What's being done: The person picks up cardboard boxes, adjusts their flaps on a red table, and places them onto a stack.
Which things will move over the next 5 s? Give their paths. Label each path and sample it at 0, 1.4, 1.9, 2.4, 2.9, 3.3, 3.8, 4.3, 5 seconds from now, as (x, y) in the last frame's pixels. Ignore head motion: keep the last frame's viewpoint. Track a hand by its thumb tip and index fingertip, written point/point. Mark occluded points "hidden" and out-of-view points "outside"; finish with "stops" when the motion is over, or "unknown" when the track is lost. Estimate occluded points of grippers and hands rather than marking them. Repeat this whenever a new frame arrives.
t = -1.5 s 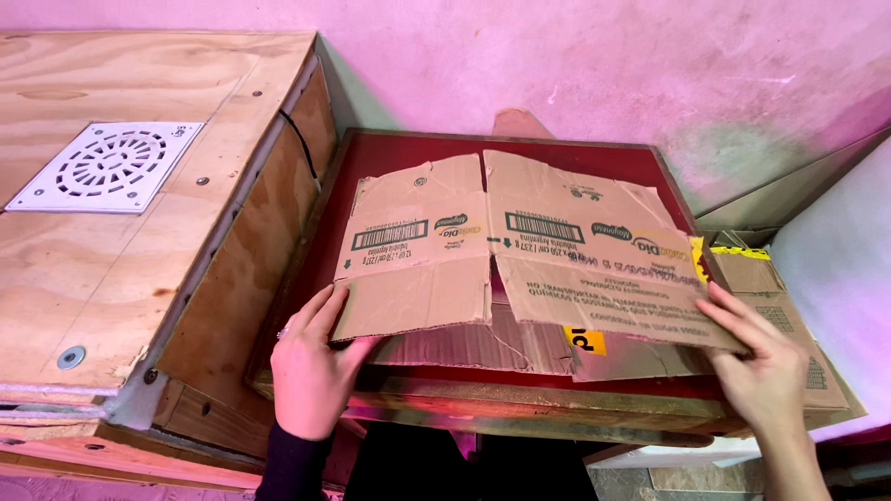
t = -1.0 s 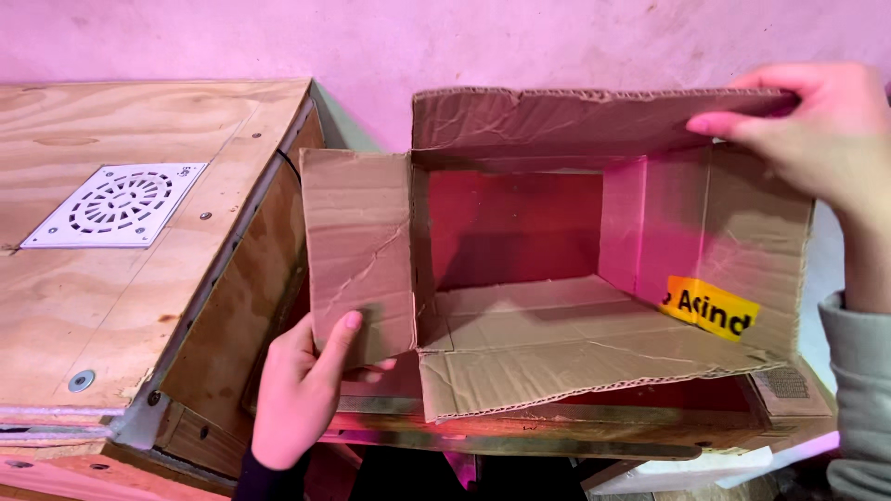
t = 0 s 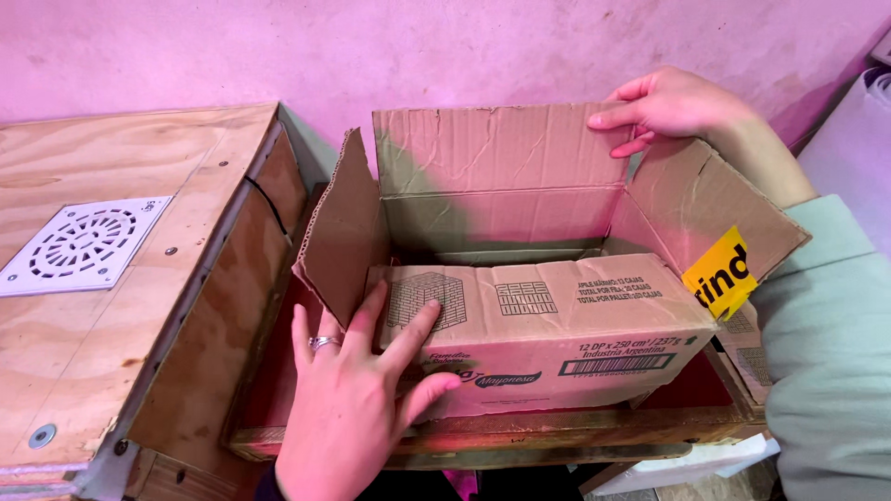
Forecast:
brown cardboard box with yellow tape: (536, 271) (521, 287) (501, 288) (509, 295) (515, 285) (522, 285) (514, 286) (524, 290) (525, 280)
left hand: (460, 381)/(433, 304) (420, 331)/(449, 290) (426, 316)/(457, 271) (427, 295)/(427, 230) (400, 230)/(387, 201) (426, 233)/(452, 199) (357, 243)/(377, 185) (374, 235)/(356, 228) (387, 243)/(405, 208)
right hand: (589, 124)/(592, 127) (583, 238)/(571, 206) (434, 336)/(450, 304) (411, 318)/(443, 252) (436, 292)/(420, 232) (448, 287)/(429, 238) (519, 267)/(492, 234) (638, 188)/(595, 200) (635, 192)/(597, 205)

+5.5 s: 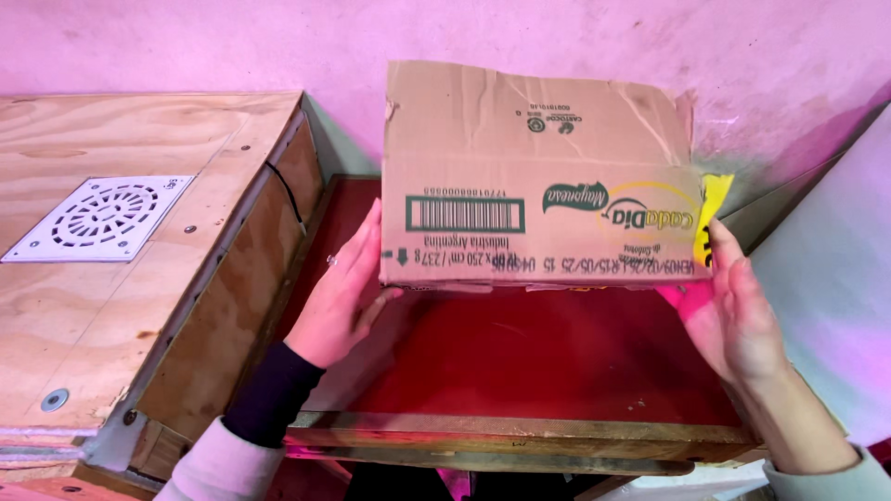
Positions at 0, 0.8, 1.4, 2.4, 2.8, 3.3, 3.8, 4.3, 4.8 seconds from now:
brown cardboard box with yellow tape: (543, 188) (539, 283) (543, 289) (522, 294) (519, 294) (509, 289) (504, 301) (505, 300) (514, 305)
left hand: (397, 288)/(384, 224) (353, 327)/(381, 291) (427, 225)/(481, 277) (429, 304)/(418, 261) (429, 311)/(430, 295) (427, 310)/(427, 297) (425, 310)/(423, 299) (346, 311)/(262, 281) (440, 329)/(470, 302)
right hand: (739, 260)/(689, 206) (737, 344)/(711, 302) (607, 219)/(592, 220) (595, 200)/(589, 209) (616, 169)/(592, 190) (578, 183)/(578, 194) (574, 282)/(566, 247) (580, 298)/(564, 257) (539, 297)/(534, 273)

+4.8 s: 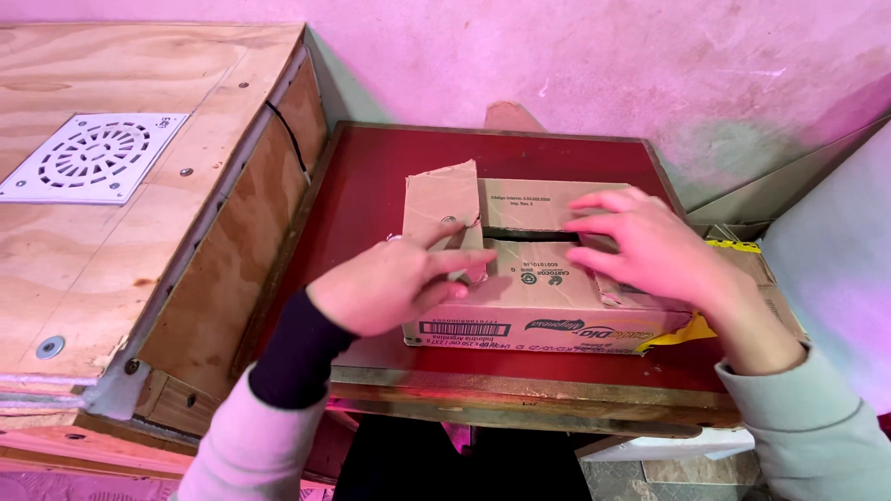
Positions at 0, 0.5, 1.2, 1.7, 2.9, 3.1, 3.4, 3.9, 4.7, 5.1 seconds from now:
brown cardboard box with yellow tape: (540, 264) (525, 261) (518, 263) (521, 263) (532, 266) (536, 266) (539, 271) (535, 277) (815, 276) outside
left hand: (463, 287)/(496, 260) (455, 278)/(486, 216) (434, 237)/(426, 214) (435, 250)/(439, 228) (367, 246)/(367, 227) (394, 242)/(389, 228) (400, 241)/(391, 228) (414, 257)/(430, 234) (774, 183)/(715, 127) outside
right hand: (569, 257)/(563, 231) (452, 294)/(459, 262) (456, 270)/(446, 241) (470, 277)/(459, 247) (655, 198)/(646, 175) (647, 209)/(617, 220) (665, 216)/(632, 221) (665, 258)/(615, 273) outside outside

